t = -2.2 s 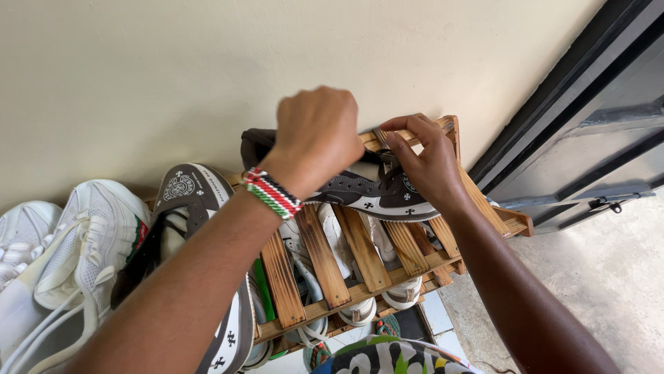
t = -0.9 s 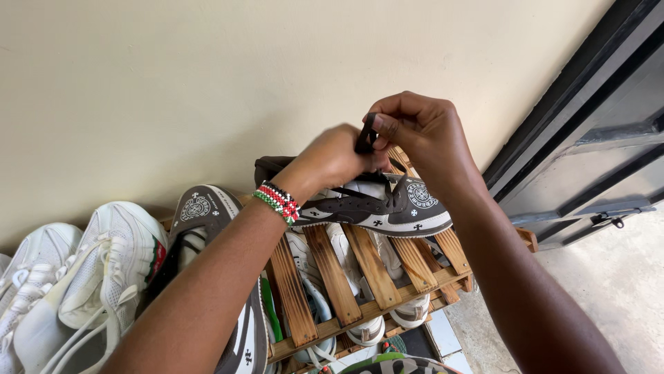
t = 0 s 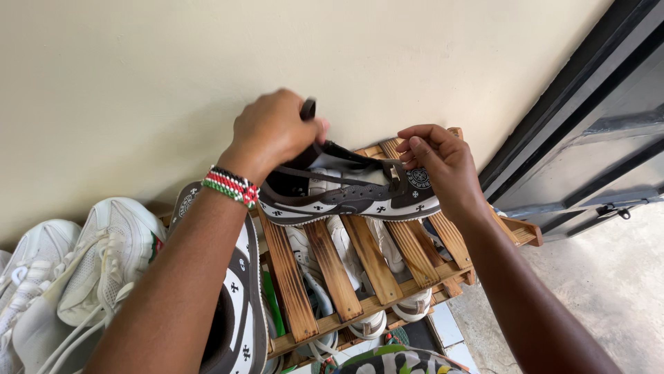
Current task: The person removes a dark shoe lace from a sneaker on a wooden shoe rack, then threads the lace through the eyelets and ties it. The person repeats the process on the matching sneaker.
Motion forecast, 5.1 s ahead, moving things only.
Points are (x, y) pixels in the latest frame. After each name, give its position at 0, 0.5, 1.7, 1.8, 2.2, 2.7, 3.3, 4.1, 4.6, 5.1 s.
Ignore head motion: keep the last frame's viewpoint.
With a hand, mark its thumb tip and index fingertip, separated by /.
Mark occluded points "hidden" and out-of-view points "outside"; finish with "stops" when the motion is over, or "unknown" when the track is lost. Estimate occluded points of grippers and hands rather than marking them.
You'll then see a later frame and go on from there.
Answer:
dark flat shoelace: (327, 151) (286, 140) (366, 166) (371, 165) (356, 153) (331, 84) (352, 79) (369, 110) (393, 109) (371, 151)
left hand: (329, 128)/(312, 134) (370, 153)/(354, 154) (359, 157)/(344, 167) (360, 171)/(336, 175) (362, 126)/(329, 150) outside/(302, 34) outside/(274, 44) (331, 120)/(317, 87) (349, 170)/(336, 171) (359, 156)/(345, 154)
right hand: (413, 141)/(400, 139) (413, 167)/(403, 158) (494, 135)/(476, 128) (483, 137)/(462, 133) (415, 135)/(397, 136) (361, 220)/(372, 149) (438, 97)/(418, 128) (395, 90)/(381, 87) (414, 104)/(394, 75) (378, 142)/(359, 129)

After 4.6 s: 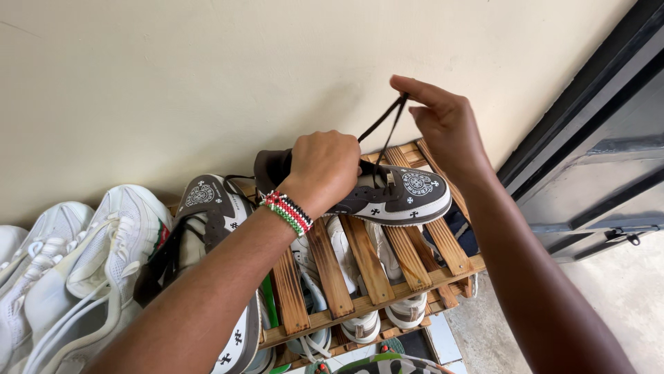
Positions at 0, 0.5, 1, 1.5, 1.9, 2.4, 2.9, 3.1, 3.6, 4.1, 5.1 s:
dark flat shoelace: (394, 114) (373, 153) (384, 142) (371, 153) (360, 196) (360, 195) (384, 168) (392, 162) (404, 120) (403, 100) (392, 109)
left hand: (351, 171)/(338, 172) (361, 158)/(348, 157) (340, 144)/(324, 150) (339, 138)/(314, 147) (342, 221)/(339, 220) (349, 196)/(346, 204) (355, 175)/(340, 179) (352, 173)/(343, 176) (364, 150)/(356, 124) (330, 96)/(325, 118) (333, 106)/(349, 111)
right hand: (414, 110)/(395, 82) (379, 145)/(362, 133) (389, 129)/(386, 129) (393, 136)/(375, 110) (397, 175)/(374, 176) (387, 161)/(382, 153) (389, 150)/(383, 142) (407, 153)/(387, 146) (398, 63)/(383, 77) (455, 106)/(446, 98) (440, 114)/(436, 99)

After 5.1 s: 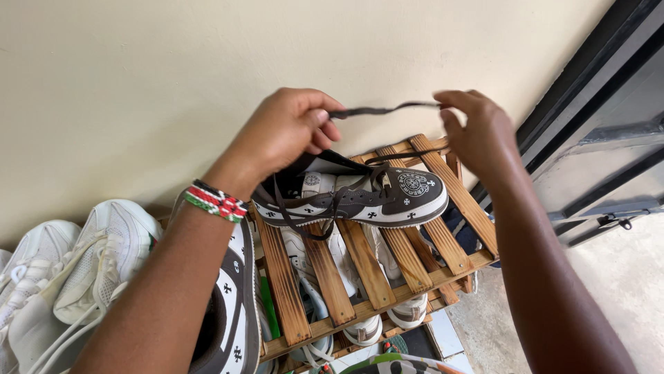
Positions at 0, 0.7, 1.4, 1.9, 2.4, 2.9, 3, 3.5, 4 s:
dark flat shoelace: (389, 109) (376, 160) (374, 169) (372, 167) (374, 170) (356, 182) (355, 185) (346, 192) (348, 192)
left hand: (330, 109)/(346, 114) (354, 162)/(353, 152) (340, 150)/(347, 157) (344, 147)/(348, 152) (350, 146)/(346, 151) (353, 147)/(342, 140) (356, 146)/(342, 144) (359, 167)/(349, 179) (357, 175)/(342, 178)
right hand: (438, 112)/(432, 98) (384, 142)/(381, 136) (374, 153)/(366, 148) (374, 152)/(369, 151) (371, 156)/(367, 153) (370, 165)/(371, 161) (370, 163)/(370, 159) (372, 160)/(373, 159) (368, 163)/(364, 144)

